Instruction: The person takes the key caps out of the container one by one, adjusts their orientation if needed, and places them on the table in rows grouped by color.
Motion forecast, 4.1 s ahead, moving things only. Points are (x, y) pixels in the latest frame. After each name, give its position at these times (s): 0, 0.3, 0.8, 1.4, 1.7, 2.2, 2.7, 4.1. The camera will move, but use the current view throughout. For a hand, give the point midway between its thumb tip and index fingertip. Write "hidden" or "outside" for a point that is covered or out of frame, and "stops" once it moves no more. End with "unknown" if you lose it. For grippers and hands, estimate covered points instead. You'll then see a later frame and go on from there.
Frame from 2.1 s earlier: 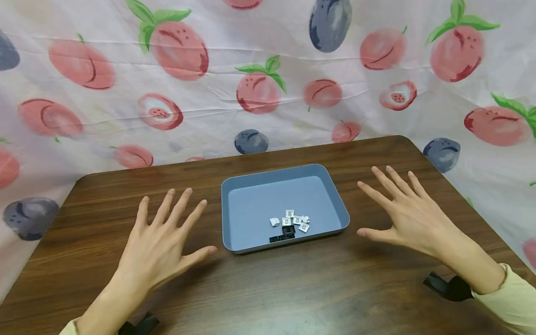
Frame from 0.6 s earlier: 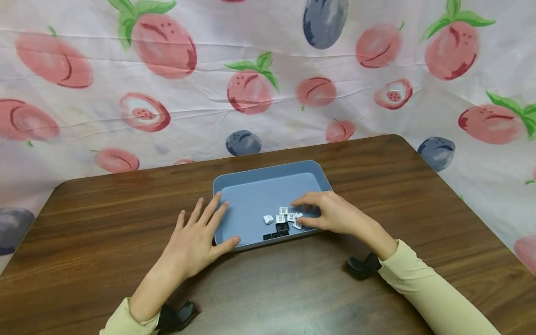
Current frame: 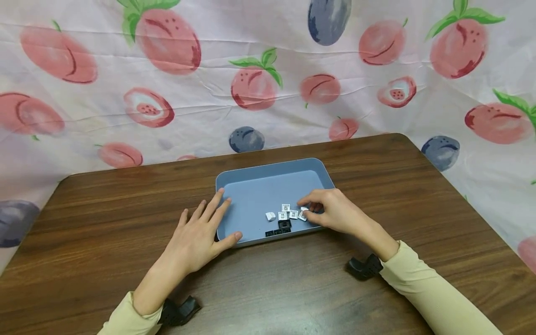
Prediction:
white key cap: (304, 209) (304, 206) (305, 199) (301, 201) (295, 202) (280, 216) (257, 235) (247, 243)
right hand: (291, 210) (293, 206) (295, 201) (290, 203) (284, 204) (271, 219) (249, 237) (238, 243)

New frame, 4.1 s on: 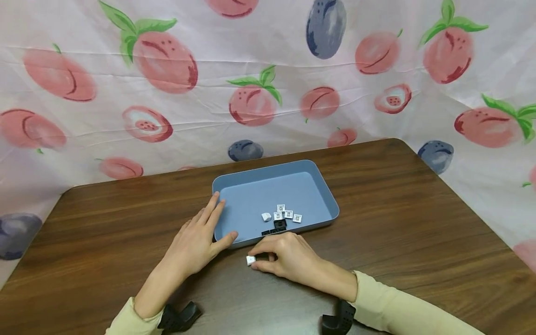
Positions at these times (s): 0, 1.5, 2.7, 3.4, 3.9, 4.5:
right hand: (241, 260) (285, 217) (285, 223) (288, 217) (287, 211) (287, 211)

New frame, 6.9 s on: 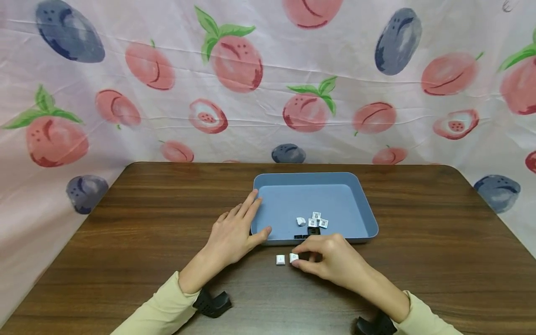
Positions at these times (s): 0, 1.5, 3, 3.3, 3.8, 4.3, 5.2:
right hand: (284, 259) (307, 226) (314, 222) stops

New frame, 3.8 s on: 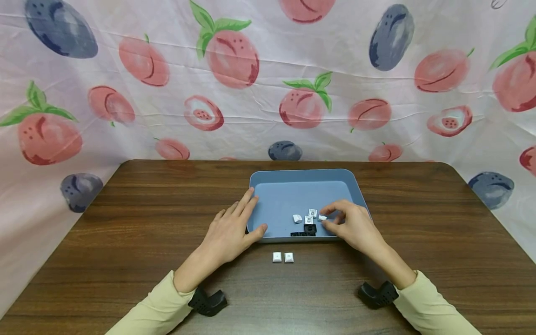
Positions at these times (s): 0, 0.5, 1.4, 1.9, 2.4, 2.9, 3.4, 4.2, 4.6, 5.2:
white key cap: (322, 218) (323, 220) (325, 218) (321, 213) (310, 235) (307, 246) (306, 254) stops
right hand: (313, 218) (314, 217) (313, 219) (310, 215) (300, 237) (295, 249) (295, 255) (301, 236) (310, 213) (306, 212)

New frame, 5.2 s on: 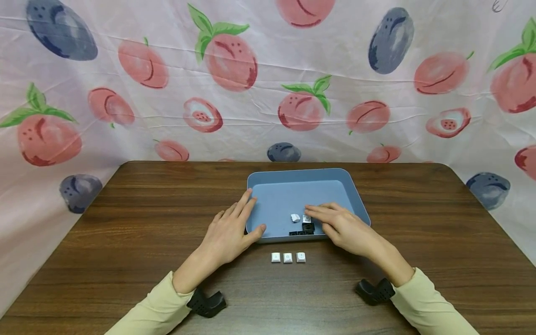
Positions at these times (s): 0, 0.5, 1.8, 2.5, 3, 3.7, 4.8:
white key cap: hidden hidden (323, 219) (324, 219) (323, 217) (322, 217) (318, 238)
right hand: (303, 215) (311, 213) (312, 219) (313, 214) (315, 219) (312, 218) (308, 240)

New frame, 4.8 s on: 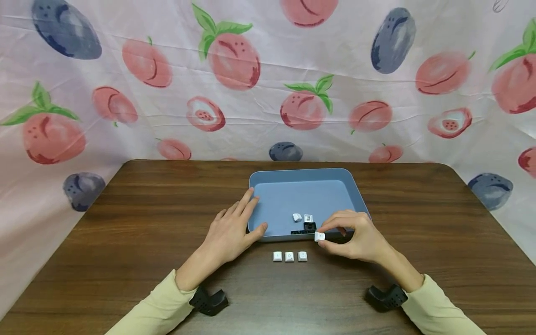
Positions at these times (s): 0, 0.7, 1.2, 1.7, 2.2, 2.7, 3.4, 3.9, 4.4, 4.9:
white key cap: (319, 236) (316, 253) (316, 256) (316, 257) (314, 261) stops
white key cap: (308, 218) (308, 218) (308, 218) (308, 218) (308, 218) (306, 222) (313, 219) (318, 217) (319, 225) (321, 226)
right hand: (309, 238) (305, 255) (305, 256) (304, 256) (311, 222) (303, 222) (308, 217) (310, 217) (309, 226) (312, 223)

